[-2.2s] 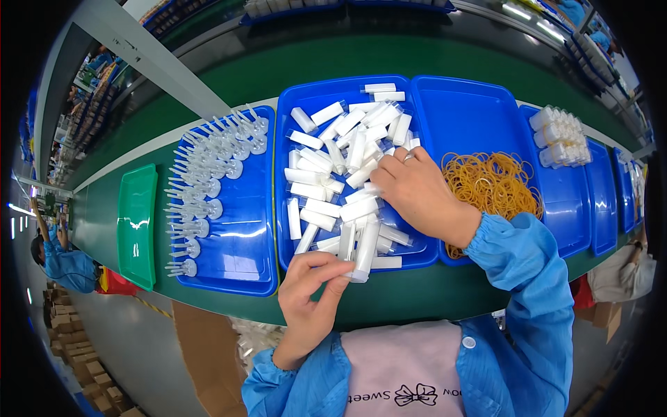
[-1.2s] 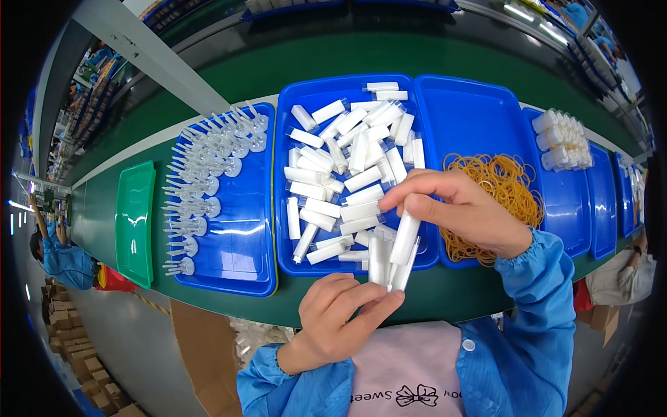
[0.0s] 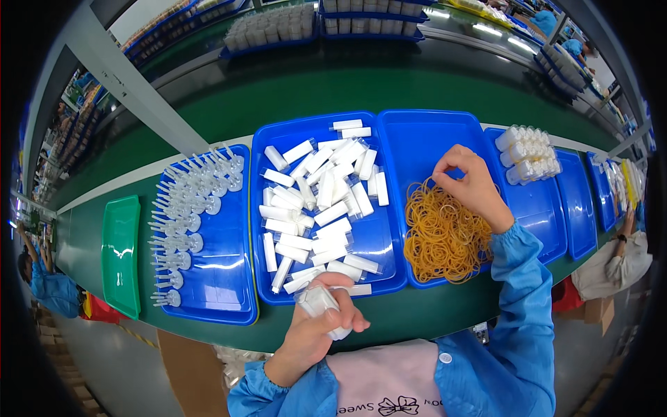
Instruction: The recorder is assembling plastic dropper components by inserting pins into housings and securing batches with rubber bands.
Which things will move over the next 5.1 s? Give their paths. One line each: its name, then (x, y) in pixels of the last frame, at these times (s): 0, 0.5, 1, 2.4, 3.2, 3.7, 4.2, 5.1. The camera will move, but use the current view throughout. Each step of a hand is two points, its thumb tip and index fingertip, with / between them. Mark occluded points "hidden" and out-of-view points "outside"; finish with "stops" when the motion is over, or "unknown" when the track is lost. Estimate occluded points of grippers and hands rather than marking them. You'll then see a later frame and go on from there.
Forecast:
pronged base with white tubes: (323, 310) (308, 306) (308, 309) (368, 294) (313, 305) (346, 326) (494, 211) (549, 181)
yellow rubber band: hidden hidden (431, 168) hidden (372, 315) (375, 333) (497, 212) hidden
left hand: (334, 313)/(348, 279) (333, 315)/(326, 288) (338, 321)/(333, 294) (401, 310)/(377, 251) (334, 328)/(337, 300) (309, 314)/(347, 256) (306, 288)/(274, 245) (155, 291)/(145, 290)
right hand: (439, 176)/(440, 174) (445, 171)/(447, 171) (436, 161)/(434, 155) (379, 261)/(365, 249) (408, 336)/(397, 318) (396, 323)/(371, 275) (502, 226)/(507, 200) (549, 182)/(559, 170)

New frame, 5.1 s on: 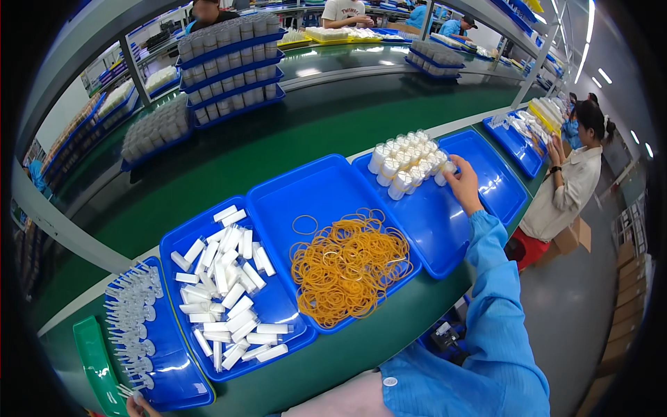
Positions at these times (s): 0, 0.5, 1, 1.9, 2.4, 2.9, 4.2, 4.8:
pronged plastic base: (130, 394) (124, 392) (127, 388) (131, 390) (190, 375) (224, 369) (278, 366) (268, 363)
white tube housing: hidden hidden hidden hidden hidden (271, 266) (279, 310) (267, 342)
left hand: (137, 395)/(129, 396) (123, 395)/(120, 392) (128, 390)/(127, 389) (133, 393)/(129, 389) (193, 381)/(183, 382) (228, 377)/(216, 369) (280, 374)/(273, 368) (269, 369)/(254, 362)
right hand: (445, 173)/(451, 157) (402, 204)/(401, 196) (406, 196)/(407, 194) (391, 206)/(387, 184) (270, 264)/(249, 243) (275, 275)/(259, 264) (274, 288)/(271, 283) (267, 325)/(257, 308)

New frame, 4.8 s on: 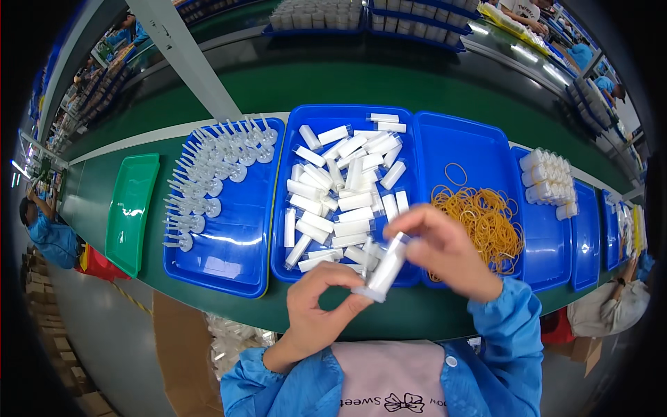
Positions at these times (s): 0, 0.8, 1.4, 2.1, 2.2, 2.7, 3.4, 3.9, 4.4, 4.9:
pronged plastic base: (371, 288) (356, 274) (379, 275) (381, 288) (383, 289) (375, 287) (359, 266) (376, 280) (370, 278) (355, 261)
white tube housing: (388, 266) (368, 257) (394, 262) (397, 279) (398, 281) hidden hidden hidden hidden hidden
white tube housing: (402, 202) (408, 205) (403, 213) (406, 242) (408, 244) (391, 269) hidden hidden hidden hidden
white tube housing: (391, 207) (391, 207) (391, 207) (391, 207) (391, 207) (391, 207) (393, 207) (393, 215) (381, 256) hidden
left hand: (366, 295)/(357, 280) (346, 284)/(348, 272) (367, 286)/(376, 275) (372, 307)/(385, 297) (373, 309)/(387, 300) (364, 289)/(363, 270) (349, 275)/(354, 265) (364, 289)/(373, 277) (364, 283)/(354, 256) (347, 275)/(349, 261)
right hand: (403, 248)/(400, 225) (410, 208)/(406, 176) (412, 210)/(402, 182) (416, 222)/(408, 213) (417, 223)/(409, 215) (404, 245)/(391, 235) (399, 219)/(392, 194) (400, 207)/(392, 182) (390, 239)/(384, 222) (402, 186)/(394, 176)

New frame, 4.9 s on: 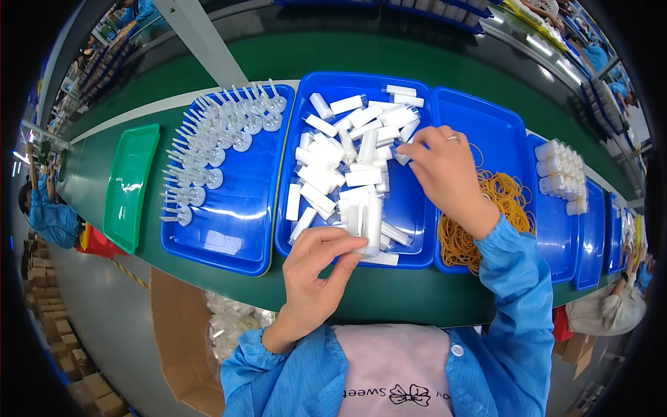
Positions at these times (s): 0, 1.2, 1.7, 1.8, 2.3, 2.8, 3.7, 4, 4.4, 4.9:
pronged plastic base: (366, 240) (403, 268) (405, 274) (404, 276) (401, 272) (415, 261) (403, 254) (386, 250) (379, 242) (369, 239)
white tube housing: hidden (436, 230) (448, 245) (447, 244) (439, 247) hidden hidden hidden hidden hidden
yellow rubber band: (475, 155) (475, 155) (475, 155) (475, 155) (475, 155) (475, 155) (475, 155) (475, 155) (475, 155) (453, 156)
left hand: (357, 254)/(359, 240) (385, 297)/(403, 286) (385, 295)/(396, 284) (385, 295)/(394, 284) (398, 287)/(393, 266) (407, 238)/(426, 231) (419, 237)/(433, 229) (411, 246)/(417, 236) (418, 266)/(412, 220) (407, 261)/(401, 225)
right hand: (416, 163)/(408, 151) (429, 239)/(426, 233) (428, 266)/(429, 258) (428, 265)/(429, 257) (426, 261)/(426, 254) (419, 277)/(417, 223) (414, 277)/(398, 194) (481, 136)/(485, 129) (473, 136)/(477, 132) (451, 160)/(457, 160)

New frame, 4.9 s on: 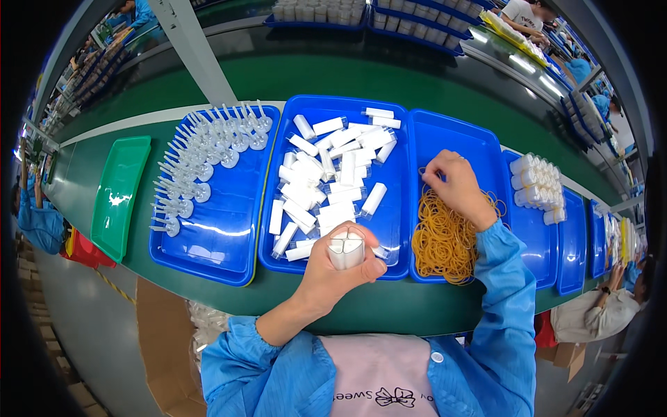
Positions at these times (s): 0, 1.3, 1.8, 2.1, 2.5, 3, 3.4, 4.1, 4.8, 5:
pronged plastic base: (346, 251) (334, 270) (357, 278) (389, 280) (552, 219) stops
pronged plastic base: hidden hidden hidden hidden hidden (154, 222) (140, 231) (229, 231) (364, 278) (363, 278)
white tube housing: (373, 199) (373, 199) (373, 199) (373, 199) (373, 199) (373, 199) (373, 199) (375, 190) (404, 216) (405, 223)
yellow rubber band: (425, 173) (382, 295) (390, 305) (400, 273) hidden hidden hidden hidden hidden hidden
left hand: (382, 269)/(376, 237) (295, 223)/(348, 256) (331, 260)/(382, 230) (377, 284)/(377, 212) (204, 219)/(204, 212) (158, 225)/(149, 214) (134, 232)/(126, 224) (231, 242)/(223, 233) (361, 288)/(357, 275) (360, 289)/(357, 275)
right hand: (426, 177)/(432, 177) (484, 348)/(460, 345) (414, 307)/(404, 241) (392, 295)/(401, 268) (551, 227)/(565, 215) (547, 219)/(559, 208) (555, 215)/(566, 205) (381, 203)/(376, 191) (415, 199)/(408, 188) (414, 206)/(405, 194)

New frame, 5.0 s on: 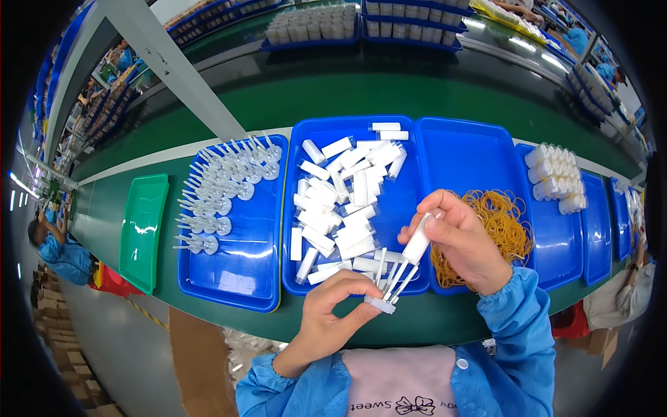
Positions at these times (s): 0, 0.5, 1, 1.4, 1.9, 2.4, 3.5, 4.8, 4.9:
pronged plastic base: (382, 297) (385, 295) (336, 272) (365, 297) (375, 308) (376, 305) (350, 298) (336, 278) (334, 277)
white tube housing: (419, 240) (401, 275) (338, 247) (385, 280) (394, 295) hidden hidden hidden hidden
white tube housing: (391, 256) (391, 256) (391, 256) (395, 238) (407, 252) (392, 289) hidden hidden hidden
white tube housing: hidden hidden hidden hidden hidden hidden (385, 241) (346, 253) (342, 251)
left hand: (380, 308)/(376, 294) (382, 300)/(373, 287) (334, 281)/(324, 268) (355, 303)/(361, 290) (366, 313)/(375, 303) (372, 308)/(369, 294) (341, 309)/(350, 305) (330, 288)/(326, 276) (330, 287)/(325, 275)
right hand: (426, 222)/(417, 210) (404, 262)/(398, 240) (407, 254)/(399, 240) (413, 234)/(402, 220) (420, 248)/(407, 229) (402, 285)/(394, 273) (400, 222)/(386, 226) (371, 197)/(357, 185) (371, 195)/(356, 184)

